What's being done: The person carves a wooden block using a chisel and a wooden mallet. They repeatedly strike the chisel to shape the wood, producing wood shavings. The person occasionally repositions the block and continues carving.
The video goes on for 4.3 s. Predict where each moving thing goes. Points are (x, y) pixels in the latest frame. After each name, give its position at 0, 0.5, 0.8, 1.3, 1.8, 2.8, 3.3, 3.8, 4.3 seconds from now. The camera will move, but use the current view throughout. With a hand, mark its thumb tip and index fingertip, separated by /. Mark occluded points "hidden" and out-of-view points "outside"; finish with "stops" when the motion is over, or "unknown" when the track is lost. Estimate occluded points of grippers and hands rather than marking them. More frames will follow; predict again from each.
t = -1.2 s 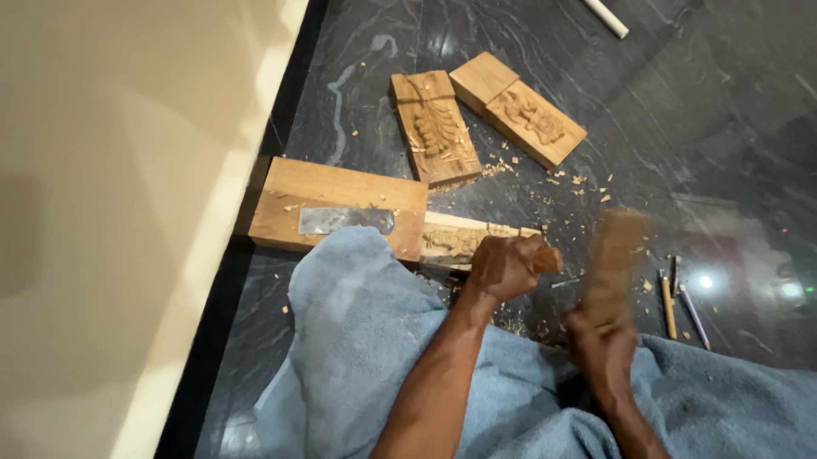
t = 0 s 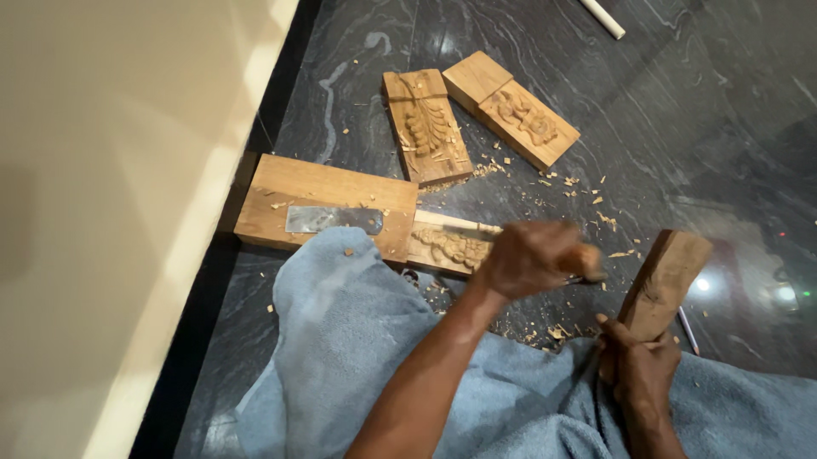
wooden-handled chisel: (530, 249) (498, 245) (576, 249) (540, 269) (519, 255) (513, 253) (508, 252) (507, 252) (495, 251)
wooden block mallet: (655, 300) (649, 299) (649, 297) (544, 230) (664, 281) (641, 261) (629, 259) (597, 267) (587, 267)
left hand: (588, 258)/(558, 253) (541, 241)/(538, 236) (613, 273)/(612, 264) (562, 282)/(566, 265) (558, 258)/(564, 249) (547, 255)/(556, 242) (545, 254)/(551, 242) (537, 258)/(544, 246) (530, 251)/(536, 243)
right hand: (604, 318)/(620, 319) (602, 320)/(616, 320) (601, 318)/(618, 314) (531, 267)/(539, 269) (618, 306)/(646, 313) (587, 294)/(612, 278) (583, 292)/(614, 267) (583, 302)/(615, 274) (575, 303)/(607, 276)

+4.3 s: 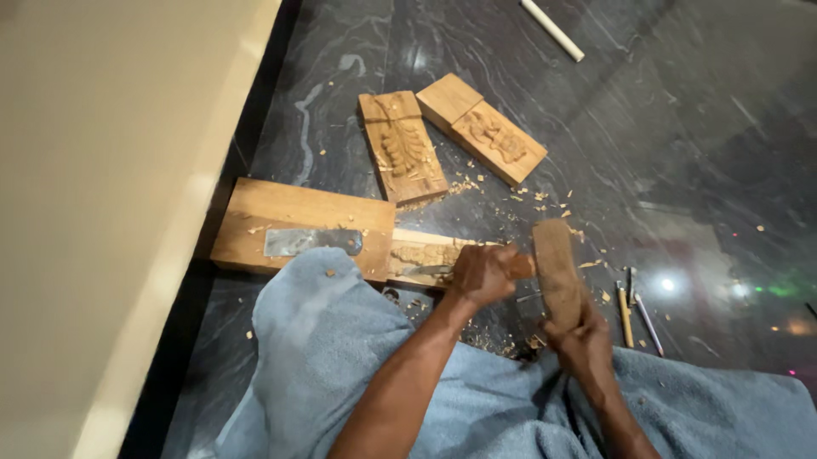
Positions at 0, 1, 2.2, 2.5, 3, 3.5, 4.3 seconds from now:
wooden-handled chisel: (472, 268) (471, 272) (494, 278) (472, 267) (473, 265) (467, 267) (465, 264)
wooden block mallet: (559, 280) (552, 283) (612, 290) (647, 288) (565, 281) (565, 279) (575, 273)
left hand: (505, 266)/(511, 259) (503, 271)/(504, 268) (529, 278)/(529, 273) (506, 265)/(509, 257) (505, 263)/(513, 242) (505, 270)/(509, 253) (496, 264)/(501, 252)
right hand: (550, 316)/(578, 289) (541, 317)/(561, 290) (571, 316)/(606, 300) (598, 310)/(630, 298) (537, 316)/(563, 299) (545, 317)/(563, 291) (542, 309)/(567, 301)

